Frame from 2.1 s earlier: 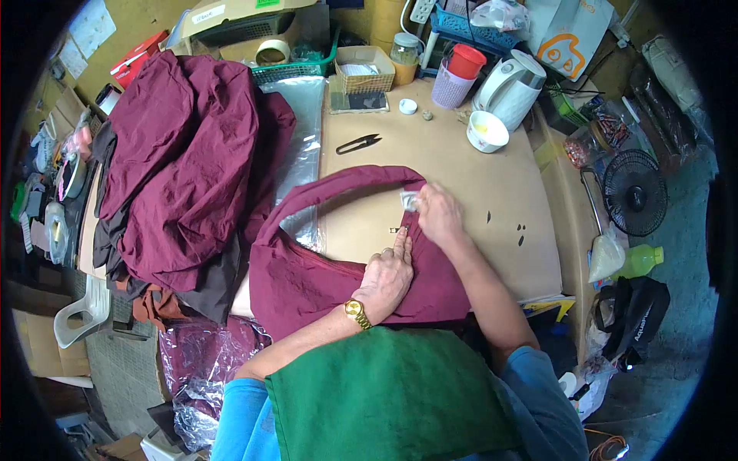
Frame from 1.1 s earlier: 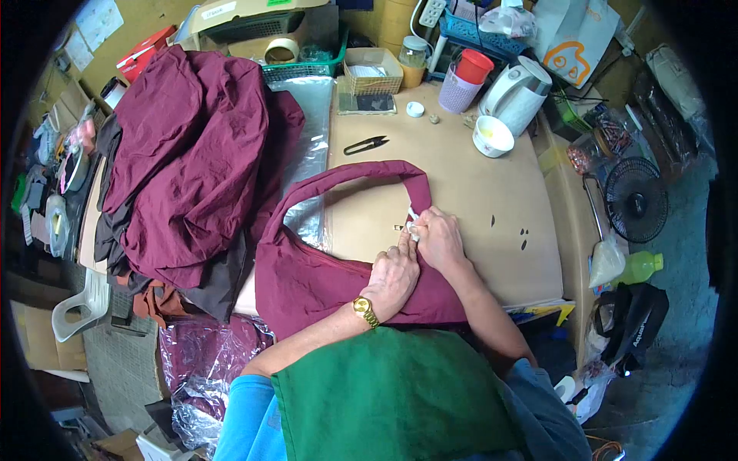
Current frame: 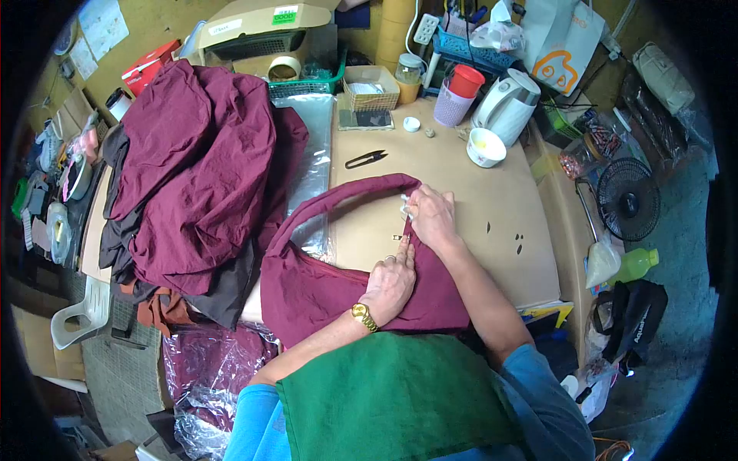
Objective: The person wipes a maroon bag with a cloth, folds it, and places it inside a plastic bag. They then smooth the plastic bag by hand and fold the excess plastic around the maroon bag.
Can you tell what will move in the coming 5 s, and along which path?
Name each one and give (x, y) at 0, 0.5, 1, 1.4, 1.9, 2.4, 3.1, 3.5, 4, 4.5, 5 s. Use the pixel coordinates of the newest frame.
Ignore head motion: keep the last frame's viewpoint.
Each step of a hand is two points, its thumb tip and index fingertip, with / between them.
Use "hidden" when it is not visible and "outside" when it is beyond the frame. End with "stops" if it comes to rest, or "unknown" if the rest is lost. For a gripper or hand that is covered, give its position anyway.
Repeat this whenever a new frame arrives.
maroon shoulder bag: (346, 294) (346, 294) (348, 294) (347, 295) (347, 287) (387, 271) (386, 268) (385, 260) (397, 257) (388, 255) (388, 254)
small white cloth: (407, 206) (409, 235) (410, 216) (408, 214) (423, 157) stops
left hand: (399, 270)/(406, 241) (400, 271)/(406, 244) (399, 270)/(406, 241) (397, 271)/(406, 243) (397, 264)/(402, 233) (327, 227)/(330, 221) (305, 193)/(313, 194) (353, 233)/(349, 219) (373, 329)/(371, 262) (304, 278)/(305, 273) (320, 264)/(313, 259)
right hand: (408, 206)/(411, 204) (412, 230)/(416, 230) (418, 211)/(418, 210) (415, 203)/(418, 204) (411, 221)/(420, 221) (431, 245)/(451, 216) (428, 240)/(442, 217) (417, 224)/(429, 196) (463, 287)/(463, 254) (478, 266)/(475, 261) (459, 263)/(463, 256)

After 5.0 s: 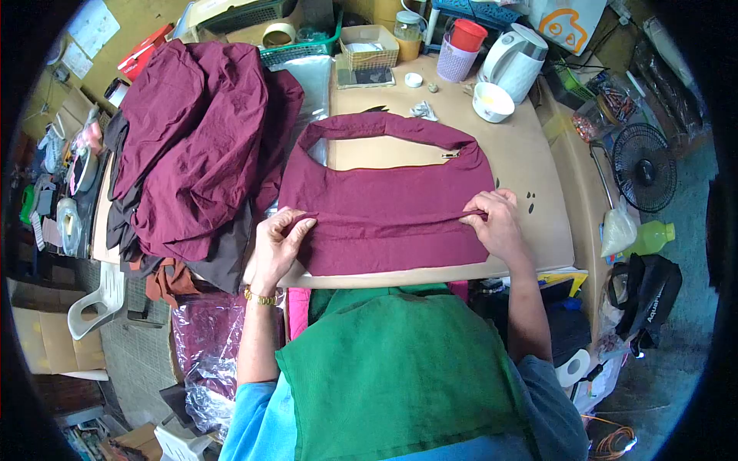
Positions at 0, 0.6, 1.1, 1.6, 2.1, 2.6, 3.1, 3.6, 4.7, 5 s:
maroon shoulder bag: (386, 207) (392, 197) (391, 205) (390, 204) (391, 209) (392, 210) (392, 215) (400, 213) (421, 222) (424, 223)
left hand: (316, 220)/(309, 215) (355, 249)/(348, 221) (378, 247)/(358, 206) (277, 138)/(314, 142) (286, 157)/(309, 170) (365, 159)/(381, 172) (386, 168)/(390, 186) (368, 158)/(383, 162) (470, 193)/(460, 205) (440, 187)/(442, 185)
right hand: (465, 219)/(468, 211) (449, 213)/(457, 193) (417, 238)/(434, 199) (486, 131)/(446, 139) (484, 161)/(471, 150) (426, 234)/(421, 241) (376, 149)/(390, 151) (403, 157)/(419, 154) (449, 169)/(463, 177) (462, 162)/(472, 152)

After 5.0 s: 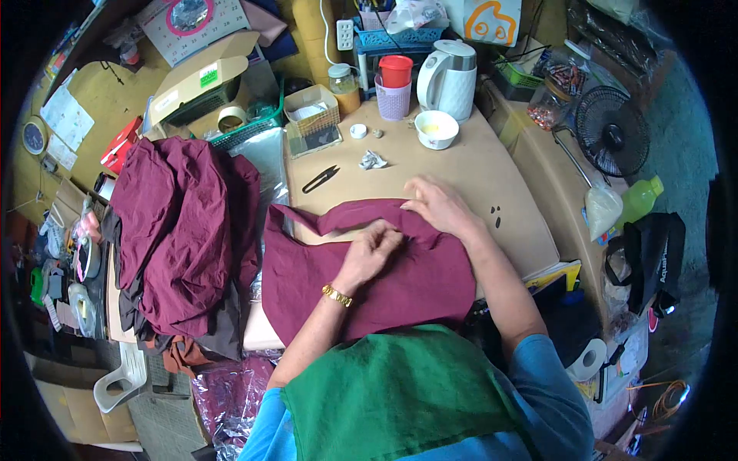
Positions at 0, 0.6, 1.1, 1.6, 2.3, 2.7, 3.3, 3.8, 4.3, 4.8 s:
maroon shoulder bag: (375, 274) (366, 271) (346, 256) (347, 247) (341, 254) (331, 261) stops
clear plastic bag: (270, 179) (270, 179) (270, 179) (270, 179) (270, 179) (273, 218) (257, 222) (269, 206) (270, 219) (273, 215)
left hand: (391, 234)/(394, 231) (294, 220)/(281, 202) (283, 226)/(270, 206) (315, 267)/(286, 240) (311, 274)/(302, 255) (251, 270)/(244, 261) (231, 274)/(231, 268) (274, 246)/(275, 236) (249, 277)/(244, 260) (247, 279)/(242, 272)
right hand: (405, 205)/(413, 192) (406, 182)/(399, 162) (389, 183)/(394, 150) (396, 253)/(402, 212) (403, 256)/(407, 215) (340, 291)/(331, 270) (244, 258)/(242, 253) (234, 266)/(234, 262) (264, 294)/(250, 272) (249, 290)/(234, 269)

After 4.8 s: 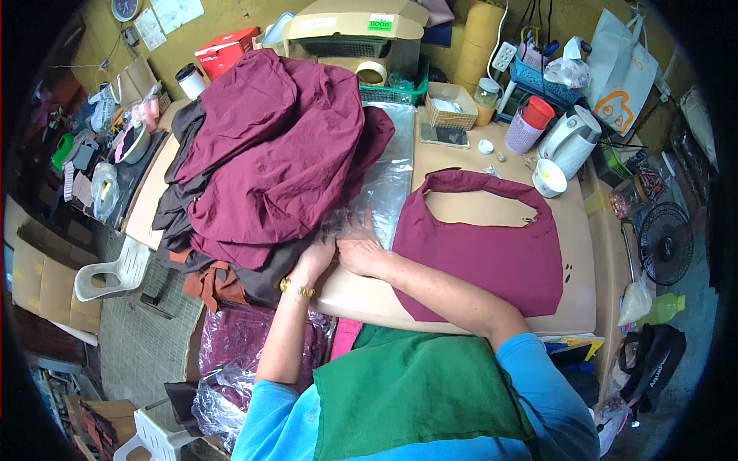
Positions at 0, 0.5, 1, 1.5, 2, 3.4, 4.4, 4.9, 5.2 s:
clear plastic bag: (381, 184) (380, 186) (379, 192) (327, 274) (227, 381) (433, 298) (441, 284) (465, 280) (434, 279)
left hand: (324, 234)/(321, 225) (317, 250)/(314, 251) (303, 269)/(297, 263) (282, 305)/(288, 302) (110, 448)/(115, 441) (367, 253)/(362, 241) (380, 241)/(375, 234) (393, 232)/(384, 214) (494, 301)/(495, 274)
right hand: (336, 248)/(327, 220) (325, 244)/(326, 227) (326, 251)/(332, 250) (319, 253)/(328, 252) (324, 309)/(313, 291) (504, 279)/(513, 273) (537, 244)/(536, 242) (548, 253)/(541, 261) (522, 251)/(517, 254)

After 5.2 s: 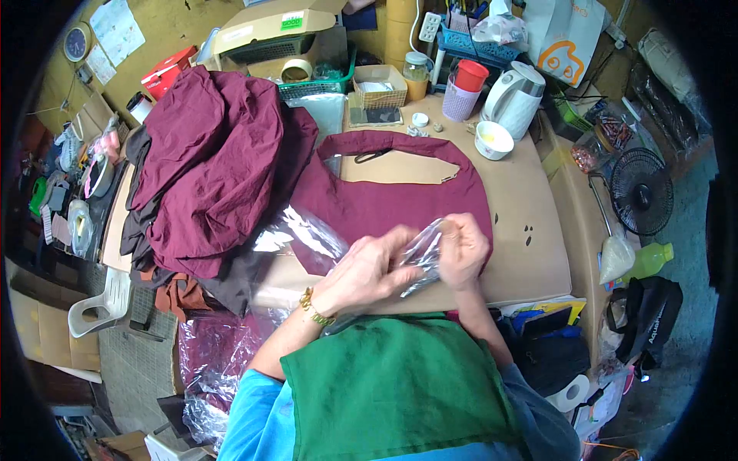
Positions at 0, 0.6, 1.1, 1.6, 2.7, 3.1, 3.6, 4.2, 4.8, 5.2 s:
maroon shoulder bag: (392, 211) (392, 211) (392, 211) (392, 211) (392, 211) (392, 211) (392, 211) (392, 211) (395, 224) (419, 229)
clear plastic bag: (340, 259) (366, 270) (382, 263) (350, 262) (385, 253) (382, 254) (338, 266) (368, 277) (371, 159) (396, 157)
left hand: (414, 275)/(414, 246) (229, 230)/(262, 244) (291, 247)/(296, 238) (246, 202)/(259, 215) (309, 267)/(320, 260) (279, 259)/(301, 239) (210, 217)/(229, 217) (236, 275)/(266, 263) (373, 228)/(347, 193) (406, 238)/(380, 207)
right hand: (444, 218)/(441, 221) (495, 234)/(487, 244) (505, 237)/(495, 250) (465, 262)/(454, 262) (501, 210)/(481, 222) (496, 233)/(475, 240) (485, 295)/(442, 277) (490, 267)/(473, 274) (424, 246)/(428, 212) (427, 264)/(442, 232)

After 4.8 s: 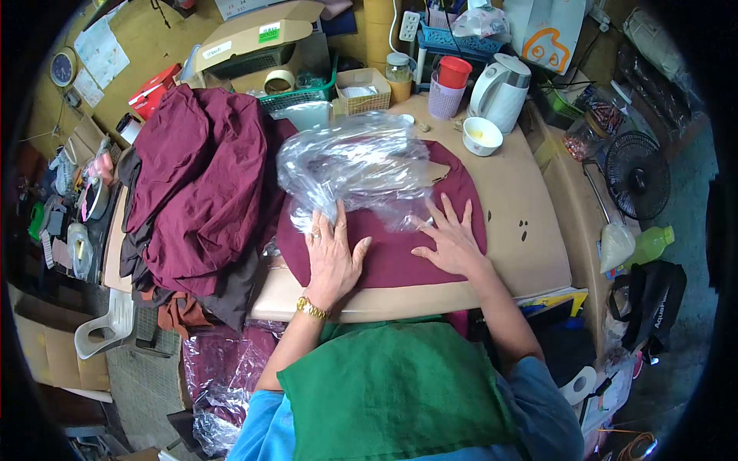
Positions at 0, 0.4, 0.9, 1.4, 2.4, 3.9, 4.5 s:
maroon shoulder bag: (385, 230) (411, 233) (410, 237) (406, 233) (426, 235) (506, 189) (381, 183)
clear plastic bag: (355, 167) (381, 163) (388, 165) (390, 166) (325, 180) (356, 186) (379, 211)
left hand: (362, 236)/(334, 204) (396, 244)/(369, 214) (403, 255)/(376, 214) (401, 260)/(382, 215) (306, 261)/(302, 268) (294, 218)/(301, 195) (435, 307)/(470, 291)
right hand: (416, 250)/(417, 215) (420, 268)/(433, 235) (471, 289)/(458, 271) (453, 265)/(455, 247) (406, 226)/(409, 213) (546, 199)/(553, 186) (398, 148)/(404, 145)

